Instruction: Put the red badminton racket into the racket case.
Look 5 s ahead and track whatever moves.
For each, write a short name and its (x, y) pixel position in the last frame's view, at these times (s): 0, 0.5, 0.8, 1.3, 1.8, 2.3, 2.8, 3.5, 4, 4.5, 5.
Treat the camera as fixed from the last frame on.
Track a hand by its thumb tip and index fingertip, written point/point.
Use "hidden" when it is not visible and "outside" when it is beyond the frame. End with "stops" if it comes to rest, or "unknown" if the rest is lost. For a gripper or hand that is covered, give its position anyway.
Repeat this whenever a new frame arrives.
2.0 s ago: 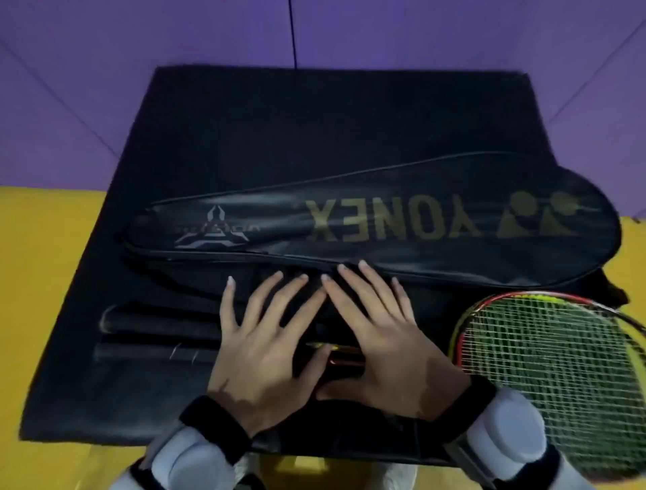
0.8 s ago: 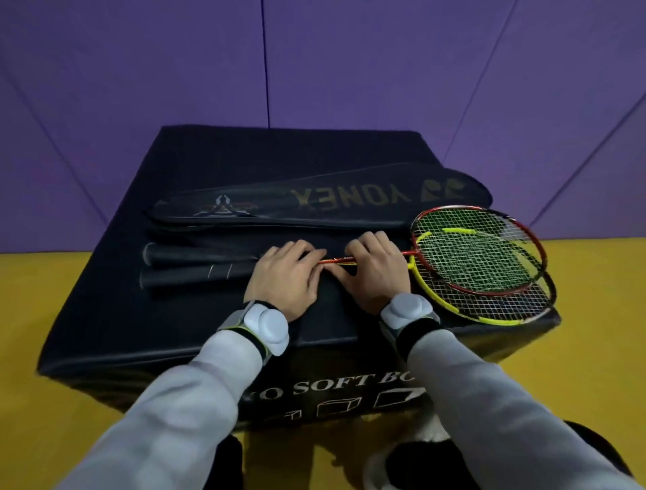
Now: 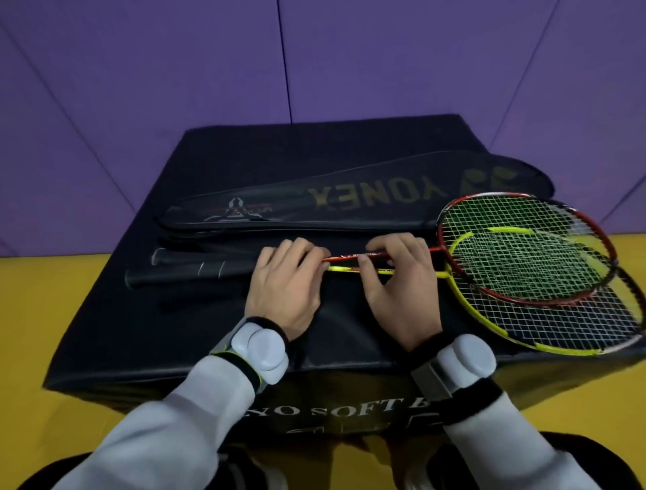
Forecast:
red badminton racket: (394, 253) (398, 244) (403, 245) (413, 245) (425, 249) (432, 249) (442, 250) (443, 255) (433, 257) (424, 258) (396, 277)
black Yonex racket case: (363, 195) (363, 195) (363, 195) (363, 195) (363, 195) (363, 195) (363, 195) (354, 194) (354, 199) (346, 201) (343, 196)
left hand: (321, 259)/(321, 254) (319, 255)/(321, 249) (322, 257)/(323, 251) (328, 260)/(326, 253) (335, 268)/(338, 256) (309, 206)/(320, 196) (324, 228)/(334, 215) (311, 220)/(321, 215) (316, 228)/(317, 228) (305, 216)/(300, 221) (300, 211)/(294, 215)
right hand: (363, 256)/(370, 252) (380, 246)/(378, 250) (393, 243)/(383, 247) (401, 243)/(403, 238) (411, 248)/(418, 242) (421, 246)/(426, 242) (427, 249)/(433, 243) (427, 254)/(433, 247) (419, 257)/(425, 249) (408, 257)/(409, 251) (380, 278)/(378, 273)

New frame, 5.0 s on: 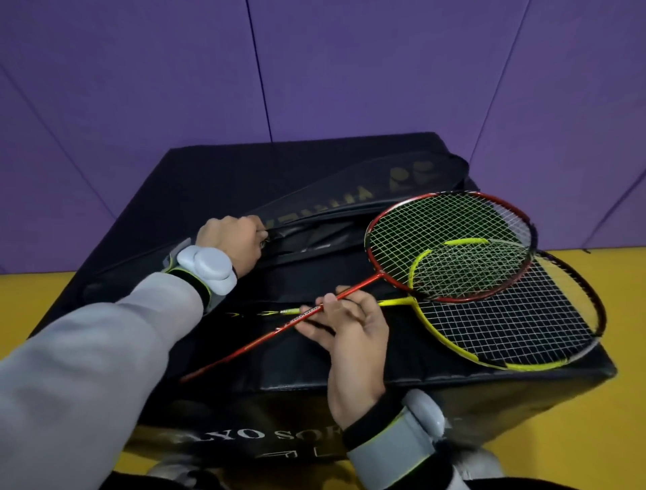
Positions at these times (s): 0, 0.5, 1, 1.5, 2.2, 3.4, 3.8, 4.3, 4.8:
red badminton racket: (343, 294) (328, 306) (326, 306) (328, 293) (340, 275) (345, 275) (341, 267) (343, 252) (347, 260)
black Yonex racket case: (308, 212) (308, 216) (307, 217) (311, 209) (312, 216) (299, 219) stops
left hand: (263, 227)/(259, 231) (263, 227)/(256, 228) (266, 227)/(259, 229) (279, 212)/(274, 212) (254, 255)/(250, 246) (248, 255)/(240, 255) stops
right hand: (329, 295)/(329, 290) (313, 308)/(312, 303) (308, 311)/(307, 307) (312, 296)/(312, 292) (326, 277)/(323, 271) (317, 290)/(347, 261) (318, 284)/(347, 251) (324, 262)/(351, 240) (332, 270)/(345, 257)

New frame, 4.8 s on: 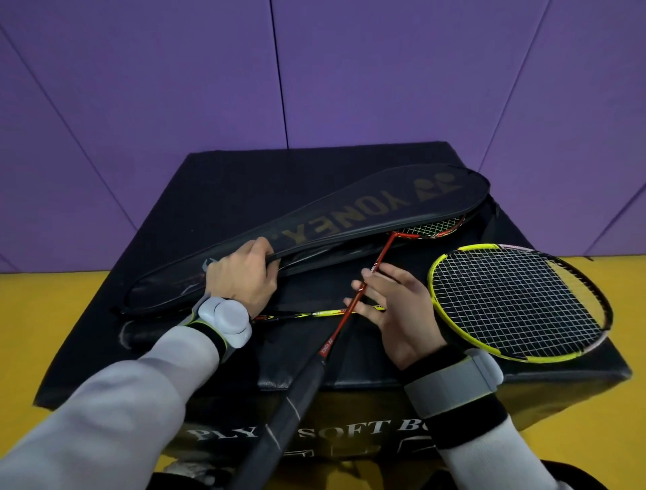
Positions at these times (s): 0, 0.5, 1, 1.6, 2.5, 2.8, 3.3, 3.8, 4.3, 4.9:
red badminton racket: (376, 265) (376, 264) (374, 257) (372, 247) (364, 253) (358, 255) (377, 243) (401, 222) (412, 219) (397, 217)
black Yonex racket case: (328, 228) (328, 227) (331, 227) (331, 227) (333, 229) (336, 228) (348, 216) (349, 207) (374, 204) (362, 207)
left hand: (277, 256)/(268, 256) (277, 257)/(268, 257) (278, 258)/(270, 260) (282, 260)/(275, 258) (275, 271)/(280, 265) (275, 270)/(280, 265) (278, 272)/(285, 257) (223, 275)/(209, 255) (243, 278)/(235, 274) (230, 271)/(227, 269)
right hand: (362, 274)/(371, 262) (347, 309)/(367, 261) (346, 291)/(355, 269) (344, 276)/(357, 255) (310, 296)/(332, 265) (282, 315)/(301, 286) (323, 292)/(343, 254) (352, 270)/(360, 252) (373, 252)/(382, 238) (355, 250)/(368, 252)

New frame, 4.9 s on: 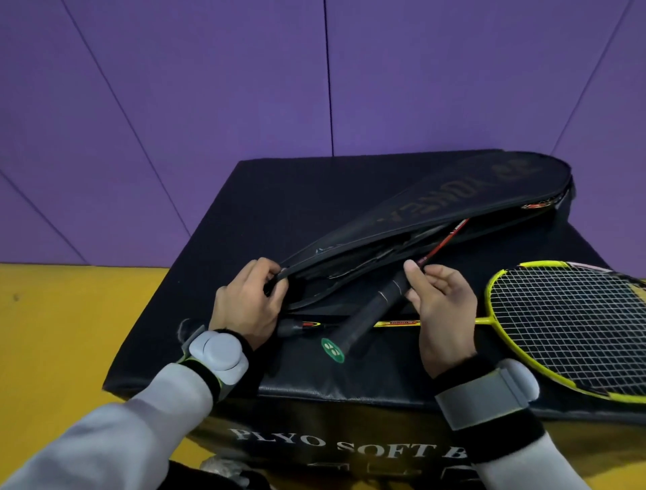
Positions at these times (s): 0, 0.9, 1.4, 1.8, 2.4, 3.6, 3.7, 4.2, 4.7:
red badminton racket: (455, 230) (441, 229) (437, 233) (431, 236) (431, 233) (428, 225) (429, 226) hidden hidden
left hand: (280, 277)/(277, 275) (280, 282)/(279, 278) (284, 286)/(283, 284) (285, 285)/(284, 283) (284, 286)/(284, 280) (269, 281)/(282, 268) (269, 282)/(283, 268) (277, 288)/(283, 277) (284, 289)/(291, 280)
right hand: (408, 263)/(421, 266) (328, 334)/(364, 264) (328, 315)/(367, 267) (329, 307)/(353, 270) (339, 298)/(341, 268) (345, 302)/(341, 257) (345, 305)/(341, 259) (339, 303)/(339, 279) (319, 295)/(331, 278)

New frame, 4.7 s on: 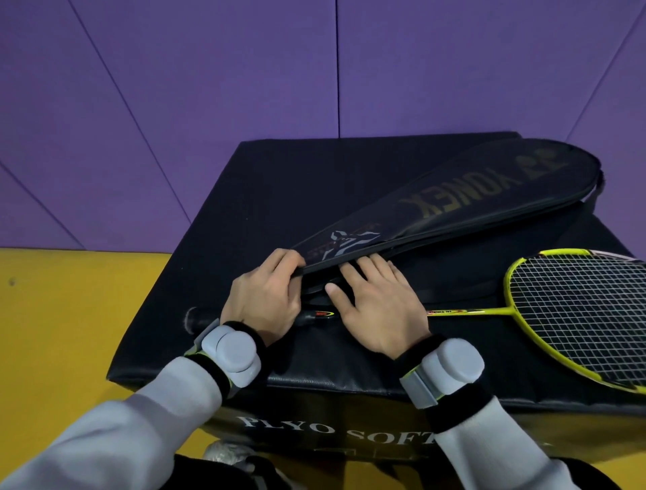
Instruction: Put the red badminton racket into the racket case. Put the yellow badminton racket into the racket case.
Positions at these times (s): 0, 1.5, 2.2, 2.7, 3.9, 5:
yellow badminton racket: (460, 312) (465, 296) (443, 267) (455, 271) (474, 279) (472, 282)
black Yonex racket case: (430, 207) (456, 205) (456, 205) (456, 205) (458, 204) (453, 198)
left hand: (295, 276)/(302, 267) (379, 310)/(382, 276) (353, 288)/(379, 263) (368, 288)/(383, 266) (369, 246)/(364, 241) (365, 226)/(356, 234)
right hand: (332, 283)/(342, 265) (423, 300)/(412, 290) (429, 280)/(428, 279) (444, 267)/(443, 266) (462, 275)/(460, 276) (461, 276)/(458, 277)

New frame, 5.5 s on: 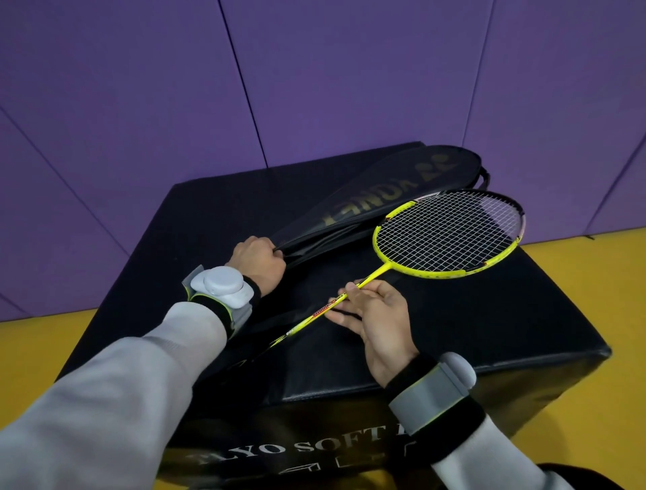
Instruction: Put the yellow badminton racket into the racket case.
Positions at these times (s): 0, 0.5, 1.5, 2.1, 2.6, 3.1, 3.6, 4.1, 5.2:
yellow badminton racket: (358, 287) (356, 288) (355, 289) (354, 285) (353, 271) (355, 271) (354, 267) (357, 251) (344, 261)
left hand: (277, 249)/(274, 257) (291, 258)/(276, 256) (279, 242)/(282, 246) (279, 263)/(294, 251) (282, 272)/(293, 253) (284, 285)/(288, 270) stops
right hand: (348, 284)/(348, 285) (345, 286)/(343, 287) (343, 289)/(341, 288) (345, 283)/(342, 285) (346, 271)/(340, 270) (333, 286)/(348, 270) (335, 290)/(353, 263) (340, 274)/(361, 251) (278, 380)/(276, 342)

